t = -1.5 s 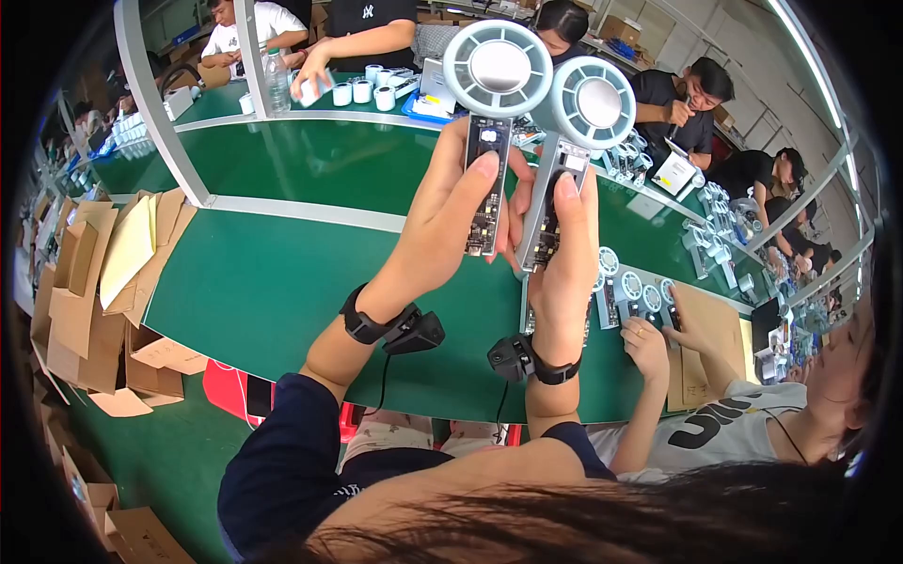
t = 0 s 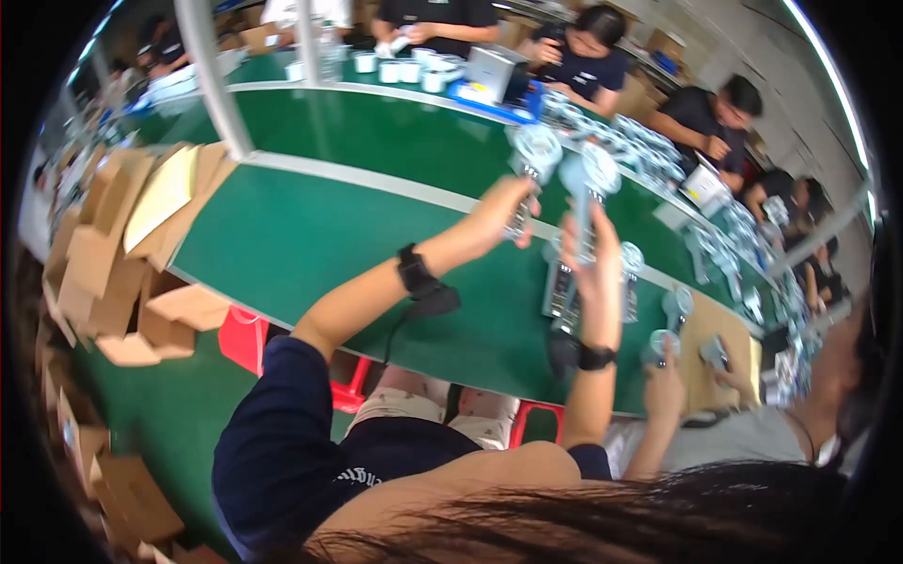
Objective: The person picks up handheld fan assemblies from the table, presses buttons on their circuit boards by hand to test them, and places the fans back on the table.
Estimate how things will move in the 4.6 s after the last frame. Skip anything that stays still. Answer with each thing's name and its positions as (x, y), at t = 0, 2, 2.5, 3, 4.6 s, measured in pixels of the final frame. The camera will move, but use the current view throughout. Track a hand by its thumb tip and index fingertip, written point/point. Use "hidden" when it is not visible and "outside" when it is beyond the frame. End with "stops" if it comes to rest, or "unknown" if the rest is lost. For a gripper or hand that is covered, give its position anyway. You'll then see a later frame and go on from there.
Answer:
light blue handheld fan assembly: (528, 176) (541, 264) stops
light blue handheld fan assembly: hidden (461, 106) (432, 108) (444, 125) (479, 402)
left hand: (526, 179)/(535, 195) (457, 104)/(476, 104) (425, 113)/(437, 101) (435, 134)/(428, 119) (263, 492)/(169, 515)
right hand: (600, 206)/(571, 203) (768, 313)/(777, 310) (736, 440)/(744, 436) (693, 321)/(692, 308) (686, 346)/(684, 327)

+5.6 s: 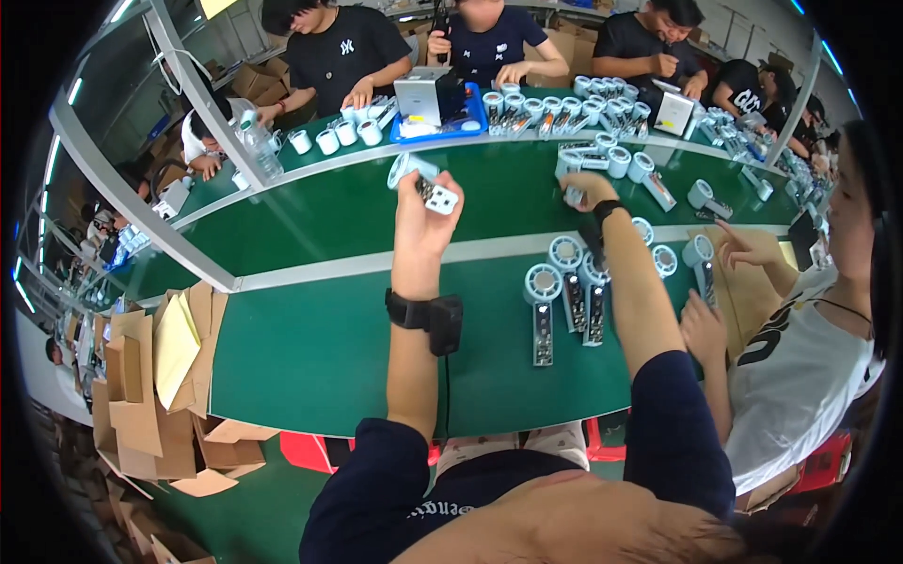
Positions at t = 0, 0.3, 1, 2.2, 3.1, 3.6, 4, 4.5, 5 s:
light blue handheld fan assembly: (423, 183) (424, 182) (463, 157) (474, 163) (481, 158) (493, 156) (492, 148) (496, 147) (491, 159)
light blue handheld fan assembly: (577, 196) (563, 127) (558, 153) (561, 165) (564, 163) (576, 162) (597, 159) (599, 158) (577, 168)
left hand: (415, 170)/(430, 174) (415, 171)/(434, 170) (455, 167)/(488, 164) (490, 187)/(510, 172) (499, 183)/(516, 171) (505, 179)/(519, 158) (506, 171)/(520, 139) (504, 165)/(523, 152) (503, 170)/(514, 146)
right hand: (558, 186)/(566, 188) (570, 129)/(562, 140) (579, 166)/(548, 175) (579, 185)/(546, 200) (578, 186)/(542, 180) (584, 186)/(552, 186) (580, 169)/(545, 167) (587, 172)/(551, 171) (579, 173)/(545, 188)

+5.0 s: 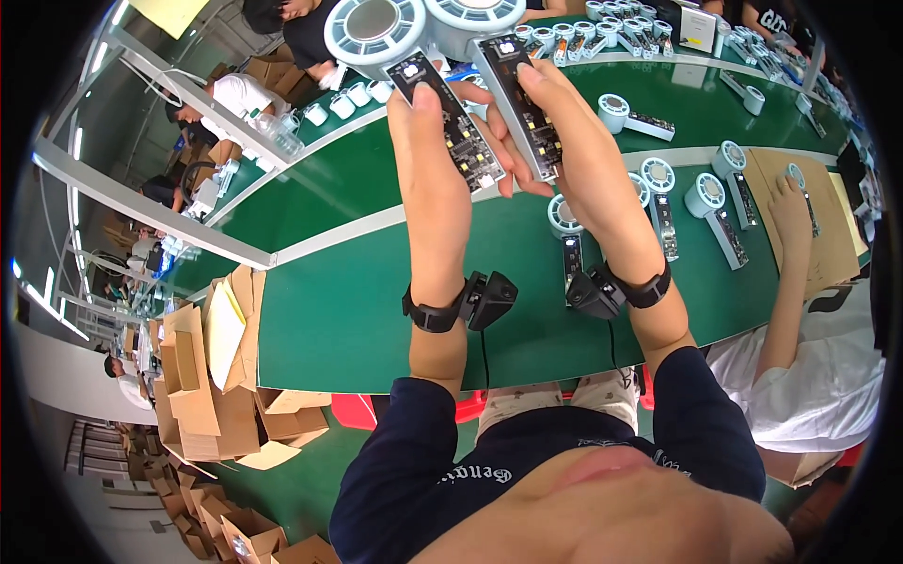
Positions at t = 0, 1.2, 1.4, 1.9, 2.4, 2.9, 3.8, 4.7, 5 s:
light blue handheld fan assembly: (419, 85) (404, 96) (411, 92) (413, 93) (413, 95) (416, 89) (536, 248) (543, 242) (543, 242)
light blue handheld fan assembly: (502, 63) (490, 73) (500, 70) (496, 77) (496, 79) (497, 74) (680, 231) hidden hidden
light blue fan assembly with orange battery: (600, 94) (600, 94) (600, 94) (600, 94) (600, 94) (600, 94) (600, 94) (372, 163) (364, 161)
light blue handheld fan assembly: (631, 120) (631, 120) (631, 120) (631, 120) (631, 120) (631, 120) (631, 120) (443, 159) (444, 150)
left hand: (421, 91)/(456, 64) (400, 102)/(426, 78) (409, 95)/(441, 63) (414, 98)/(438, 63) (412, 100)/(443, 63) (416, 92)/(450, 77) (546, 247)/(552, 268) (395, 159)/(368, 171) (380, 159)/(369, 168)
right hand: (526, 73)/(498, 101) (519, 84)/(487, 116) (524, 70)/(497, 115) (513, 72)/(486, 117) (514, 74)/(486, 118) (512, 72)/(490, 115) (673, 244)/(677, 242) (462, 189)/(479, 182) (457, 159)/(467, 147)

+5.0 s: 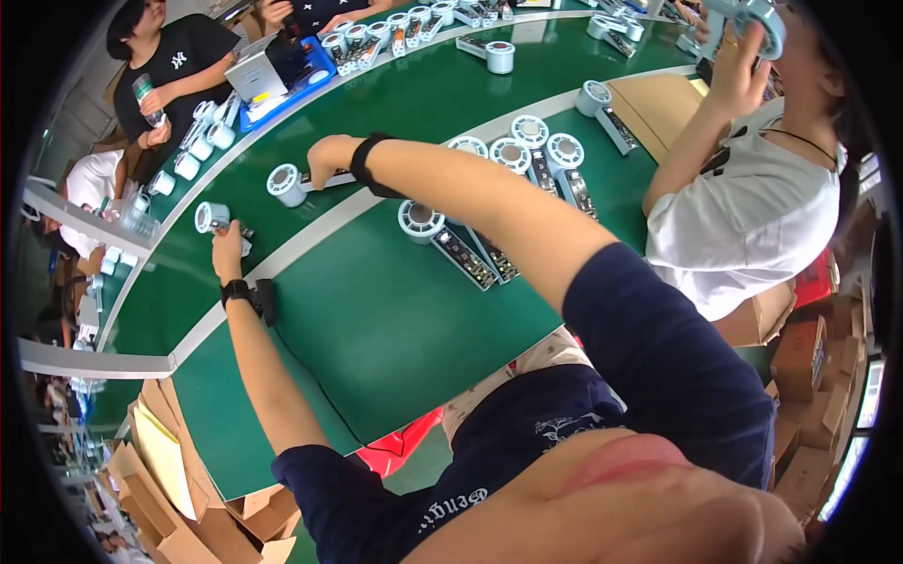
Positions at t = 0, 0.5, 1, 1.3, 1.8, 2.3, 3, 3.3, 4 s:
light blue fan assembly with orange battery: (223, 226) (196, 268) (359, 52) (456, 6) (374, 21) (389, 38) (405, 21) (415, 25) (417, 33)
light blue handheld fan assembly: (305, 183) (298, 107) (504, 25) (563, 4) (501, 9) (497, 26) (502, 12) (512, 9) (517, 17)
left hand: (238, 216)/(229, 231) (204, 252)/(211, 253) (319, 69)/(358, 67) (407, 24)/(446, 26) (326, 37)/(379, 19) (385, 38)/(411, 30) (400, 38)/(413, 26) (415, 42)/(422, 29) (415, 44)/(437, 30)
right hand: (321, 188)/(328, 172) (287, 134)/(301, 141) (504, 13)/(482, 36) outside outside/(468, 22) (515, 14)/(465, 39) (529, 12)/(471, 32) (540, 14)/(481, 28) (543, 16)/(474, 28)

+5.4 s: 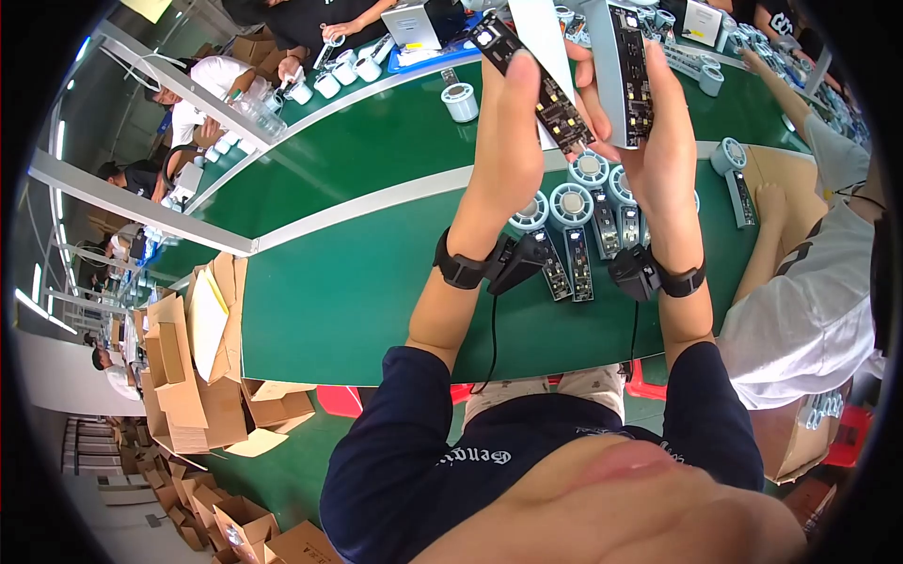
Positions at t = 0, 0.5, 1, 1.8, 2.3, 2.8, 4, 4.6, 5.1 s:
light blue fan assembly with orange battery: (533, 59) (529, 62) (531, 69) (570, 76) (672, 169) (659, 192) (657, 210) stops
light blue handheld fan assembly: (622, 54) (618, 61) (622, 67) (655, 83) (733, 200) (702, 224) (689, 230) stops
light blue handheld fan assembly: (457, 97) (457, 97) (457, 97) (457, 97) (457, 97) (457, 97) (327, 143) (322, 170) (447, 287)
light blue handheld fan assembly: hidden hidden hidden hidden (757, 251) (757, 251) (507, 85) (521, 114) (816, 345)
left hand: (525, 58)/(571, 59) (518, 52)/(574, 59) (497, 59)/(585, 53) (571, 94)/(604, 97) (686, 201)/(690, 196) (684, 226)/(667, 213) (346, 142)/(313, 146) (300, 136)/(322, 127) (463, 212)/(486, 217)
right hand: (655, 55)/(584, 68) (636, 48)/(605, 57) (646, 54)/(597, 62) (672, 104)/(642, 93) (748, 227)/(732, 215) (703, 240)/(693, 242) (519, 107)/(532, 102) (509, 71)/(511, 84) unknown

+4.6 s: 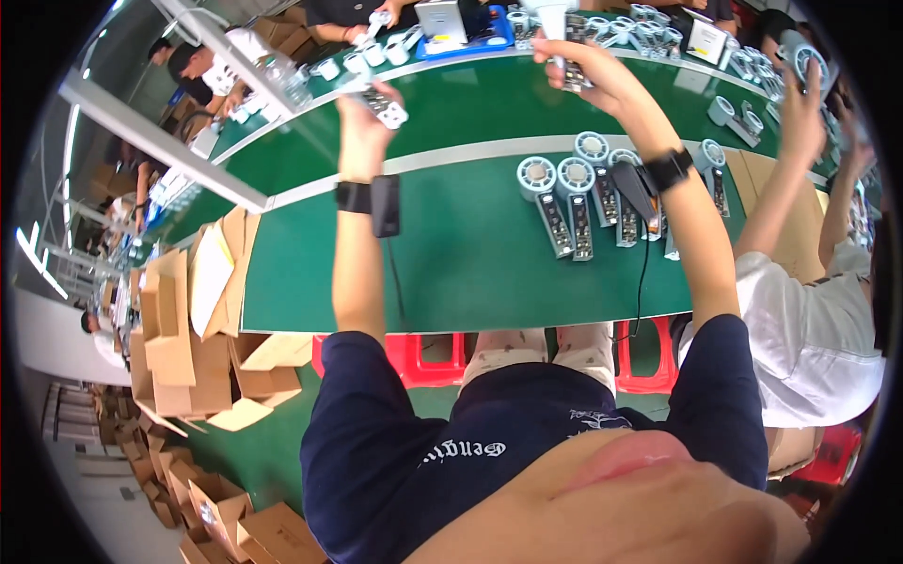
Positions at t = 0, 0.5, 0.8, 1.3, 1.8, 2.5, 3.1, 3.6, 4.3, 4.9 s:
light blue handheld fan assembly: (375, 102) (480, 174) (529, 176) (531, 158) (518, 155) (497, 166) (492, 86) (457, 3) (505, 4) (519, 4)
light blue handheld fan assembly: (559, 42) (756, 154) (837, 259) hidden hidden hidden (788, 42) outside outside outside
left hand: (350, 80)/(371, 76) (488, 152)/(506, 161) (518, 164)/(543, 172) (519, 166)/(541, 168) (504, 157)/(523, 162) (488, 170)/(503, 175) (485, 107)/(507, 93) (463, 38)/(483, 13) (513, 42)/(528, 19) (519, 43)/(530, 19)

